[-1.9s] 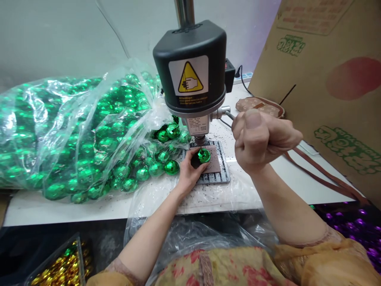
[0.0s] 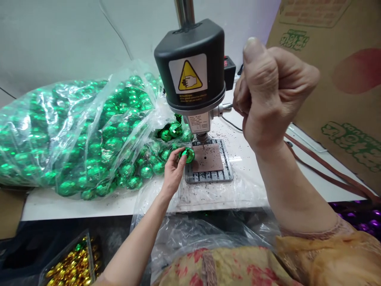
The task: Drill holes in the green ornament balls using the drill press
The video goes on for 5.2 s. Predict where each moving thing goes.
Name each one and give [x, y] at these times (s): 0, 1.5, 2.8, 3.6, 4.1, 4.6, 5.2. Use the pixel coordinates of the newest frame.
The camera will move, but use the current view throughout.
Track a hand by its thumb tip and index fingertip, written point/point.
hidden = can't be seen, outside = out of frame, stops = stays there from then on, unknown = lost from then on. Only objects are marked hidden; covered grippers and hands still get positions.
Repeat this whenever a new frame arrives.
drill press feed lever: [235, 106] [232, 113] [234, 109] [232, 107] [234, 106] [237, 104] [238, 103]
green ornament ball: [188, 155] [206, 153] [204, 154] hidden hidden hidden hidden
green ornament ball: hidden hidden hidden hidden [190, 158] [199, 155] [205, 154]
left hand: [184, 155]/[184, 148] [209, 159]/[203, 147] [208, 159]/[200, 149] [177, 136]/[174, 126] [195, 163]/[187, 149] [203, 161]/[198, 146] [210, 158]/[202, 147]
right hand: [245, 40]/[245, 104] [247, 98]/[248, 137] [244, 66]/[244, 118] [241, 53]/[243, 109] [244, 51]/[246, 109] [249, 43]/[243, 107] unknown

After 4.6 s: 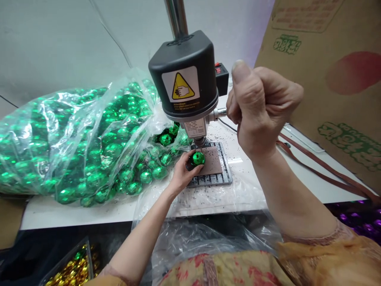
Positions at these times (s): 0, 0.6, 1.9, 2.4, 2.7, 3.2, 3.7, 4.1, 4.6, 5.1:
drill press feed lever: [229, 112] [229, 112] [225, 122] [224, 115] [225, 115] [222, 114] [224, 113] [225, 113] stops
green ornament ball: [198, 159] [204, 157] [205, 157] [203, 161] [234, 226] hidden hidden hidden hidden hidden
green ornament ball: hidden hidden hidden hidden hidden hidden [168, 140] [190, 157] [200, 154] [204, 157]
left hand: [202, 165]/[197, 150] [209, 161]/[201, 150] [210, 162]/[202, 151] [209, 164]/[198, 155] [247, 250]/[237, 216] [168, 144]/[172, 136] [172, 142]/[170, 134] [187, 155]/[184, 150] [202, 157]/[193, 148] [210, 163]/[201, 151]

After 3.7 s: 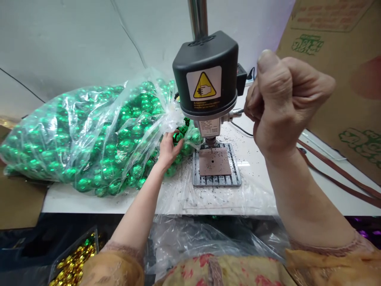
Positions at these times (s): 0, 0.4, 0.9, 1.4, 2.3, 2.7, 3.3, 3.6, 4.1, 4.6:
drill press feed lever: [245, 111] [246, 111] [251, 110] [250, 111] [243, 120] [243, 122] [247, 115] [246, 115] [244, 112] [246, 112]
green ornament ball: [177, 138] [199, 156] [209, 154] [213, 157] [213, 157] [213, 157] [210, 166] [238, 230] hidden hidden
left hand: [181, 140]/[180, 132] [197, 154]/[193, 149] [210, 156]/[202, 147] [219, 163]/[210, 151] [219, 164]/[210, 151] [219, 164]/[210, 151] [217, 171]/[206, 160] [246, 250]/[241, 220] [184, 132]/[186, 129] [197, 155]/[189, 141]
right hand: [262, 58]/[251, 109] [267, 53]/[255, 109] [279, 51]/[258, 108] unknown

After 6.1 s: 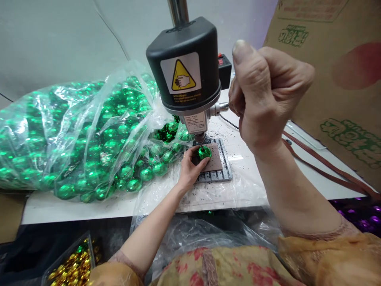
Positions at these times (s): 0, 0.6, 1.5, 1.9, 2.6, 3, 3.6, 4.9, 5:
drill press feed lever: [230, 106] [226, 113] [228, 118] [229, 111] [226, 109] [228, 107] [231, 106] [231, 111] [230, 111]
green ornament ball: hidden hidden hidden hidden hidden [173, 135] [194, 158] [204, 154] [204, 153]
left hand: [208, 158]/[200, 147] [208, 159]/[201, 147] [209, 158]/[201, 147] [208, 163]/[199, 155] [173, 136]/[176, 127] [178, 141]/[172, 127] [197, 162]/[192, 149] [209, 158]/[203, 145] [209, 158]/[202, 145]

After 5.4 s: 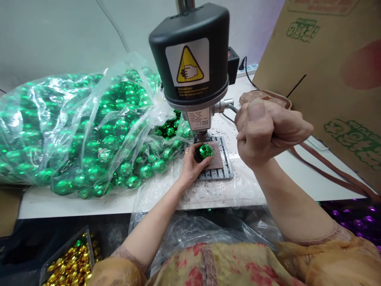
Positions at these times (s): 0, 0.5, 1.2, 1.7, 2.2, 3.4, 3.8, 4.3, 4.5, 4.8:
drill press feed lever: [235, 110] [235, 113] [238, 106] [236, 103] [238, 101] [243, 101] [244, 101] [238, 108] [237, 108] [236, 111]
green ornament ball: [205, 151] [206, 151] [220, 205] hidden hidden hidden hidden hidden hidden hidden
left hand: [211, 156]/[203, 145] [211, 156]/[204, 145] [229, 213]/[221, 192] [169, 134]/[174, 129] [172, 133]/[173, 124] [205, 155]/[196, 144] [210, 159]/[202, 145] stops
right hand: [249, 103]/[249, 139] [246, 118]/[256, 145] [255, 30]/[253, 99] [259, 36]/[243, 101] [257, 33]/[244, 101] [258, 37]/[249, 104] unknown

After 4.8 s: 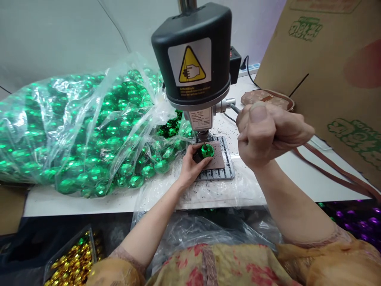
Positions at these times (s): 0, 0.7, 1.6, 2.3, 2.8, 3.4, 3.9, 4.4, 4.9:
drill press feed lever: [237, 110] [236, 111] [236, 102] [239, 101] [241, 101] [244, 99] [240, 105] [237, 110] [236, 113]
green ornament ball: hidden hidden hidden [184, 150] [191, 153] [204, 152] stops
left hand: [212, 157]/[203, 146] [212, 157]/[203, 146] [172, 133]/[177, 129] [190, 156]/[188, 145] [187, 149]/[189, 141] [209, 157]/[200, 144] [211, 158]/[203, 144] stops
right hand: [251, 107]/[252, 141] [249, 109]/[253, 142] [261, 35]/[244, 99] [262, 36]/[245, 101] [265, 33]/[250, 104] unknown

